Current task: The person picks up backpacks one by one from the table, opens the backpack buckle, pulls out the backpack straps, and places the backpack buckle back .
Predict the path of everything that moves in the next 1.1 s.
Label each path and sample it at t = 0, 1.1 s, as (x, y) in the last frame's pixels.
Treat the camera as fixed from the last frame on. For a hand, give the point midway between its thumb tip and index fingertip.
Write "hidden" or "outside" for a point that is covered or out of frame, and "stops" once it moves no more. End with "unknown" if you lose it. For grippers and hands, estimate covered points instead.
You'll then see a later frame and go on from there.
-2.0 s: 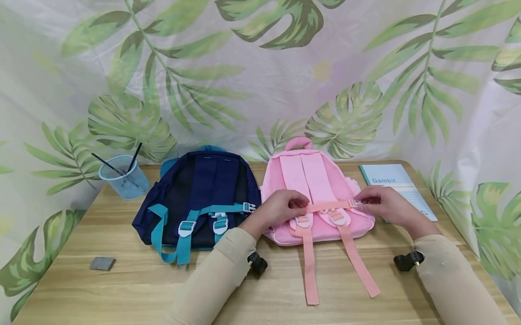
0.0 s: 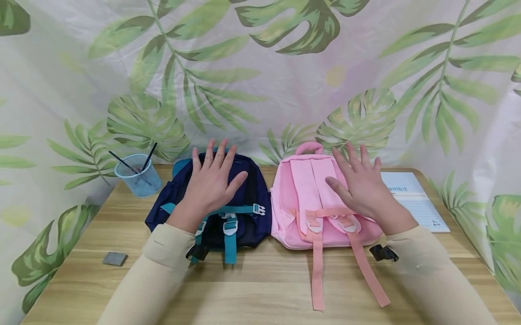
right hand: (320, 164) (307, 170)

